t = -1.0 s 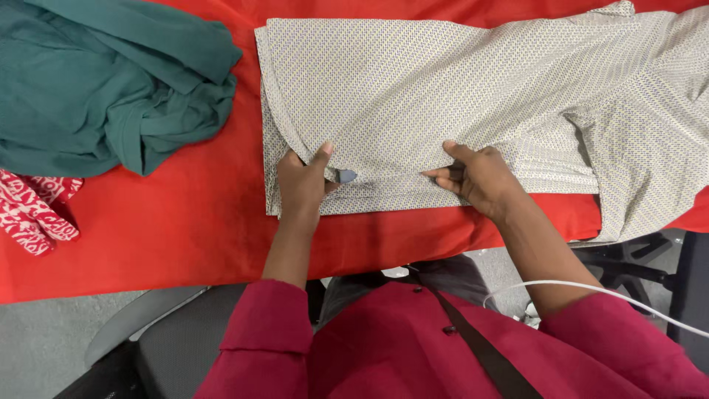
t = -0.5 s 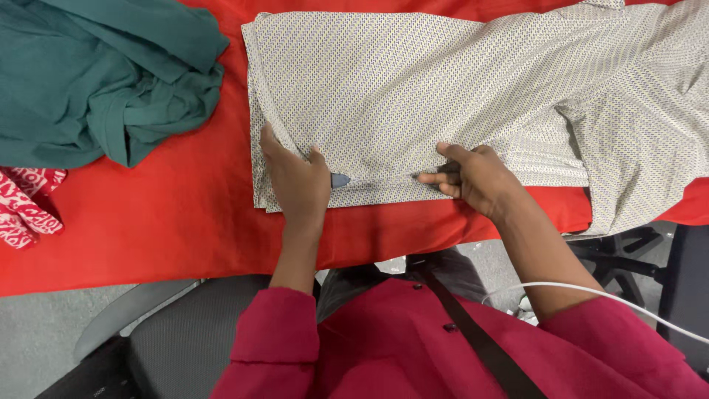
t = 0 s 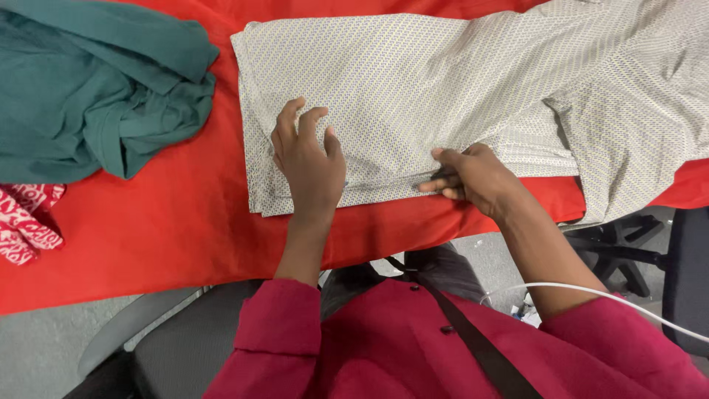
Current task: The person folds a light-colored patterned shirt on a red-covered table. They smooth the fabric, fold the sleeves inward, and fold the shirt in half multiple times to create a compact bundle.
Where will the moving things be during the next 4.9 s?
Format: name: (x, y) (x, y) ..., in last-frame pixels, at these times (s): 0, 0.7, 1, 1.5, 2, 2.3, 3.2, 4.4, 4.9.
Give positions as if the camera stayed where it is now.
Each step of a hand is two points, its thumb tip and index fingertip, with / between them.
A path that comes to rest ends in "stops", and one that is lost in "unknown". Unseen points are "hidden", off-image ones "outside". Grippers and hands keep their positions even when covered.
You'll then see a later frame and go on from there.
light patterned shirt: (476, 100) (509, 111) (535, 105) (557, 102) (528, 115) (522, 107) (511, 112) (520, 113) (527, 108)
left hand: (333, 133)/(326, 113) (555, 149)/(566, 134) (555, 137)/(581, 100) (554, 145)/(568, 106) (566, 33)/(546, 25) (549, 25)/(507, 29) (470, 60)/(440, 29) (516, 25)/(519, 12) (538, 66)/(526, 40)
right hand: (436, 150)/(436, 169) (668, 160)/(685, 168) (696, 167)/(693, 171) outside outside outside (626, 34)/(638, 23) (608, 31)/(617, 5) (689, 114)/outside

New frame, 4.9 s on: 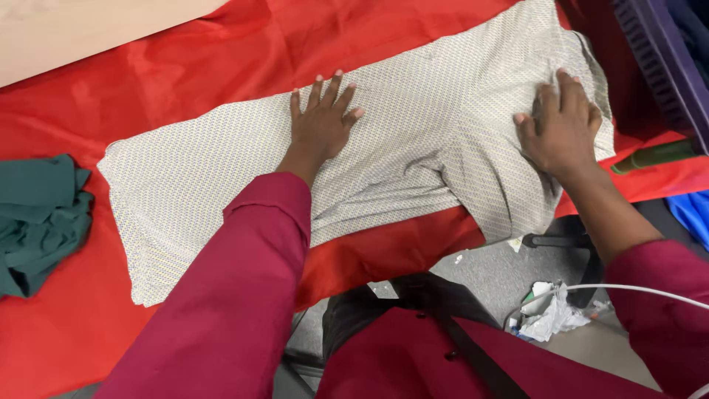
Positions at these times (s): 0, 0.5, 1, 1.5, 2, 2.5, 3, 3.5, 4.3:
light patterned shirt: (371, 144) (379, 156) (362, 159) (380, 183) (394, 189) (397, 184) (420, 195) (436, 196) (444, 210)
left hand: (361, 108)/(351, 84) (492, 244)/(496, 230) (513, 236)/(494, 227) (505, 247)/(490, 241) (488, 239)/(483, 233) (529, 271)/(521, 254) (547, 278)/(536, 270) (525, 261)/(523, 270) (565, 288)/(551, 263)
right hand: (521, 117)/(540, 85) (553, 215)/(567, 204) (557, 205)/(556, 195) (584, 207)/(580, 205) (561, 259)/(546, 247) (563, 293)/(555, 270) (628, 257)/(598, 258) (661, 254)/(636, 245) (624, 316)/(579, 295)

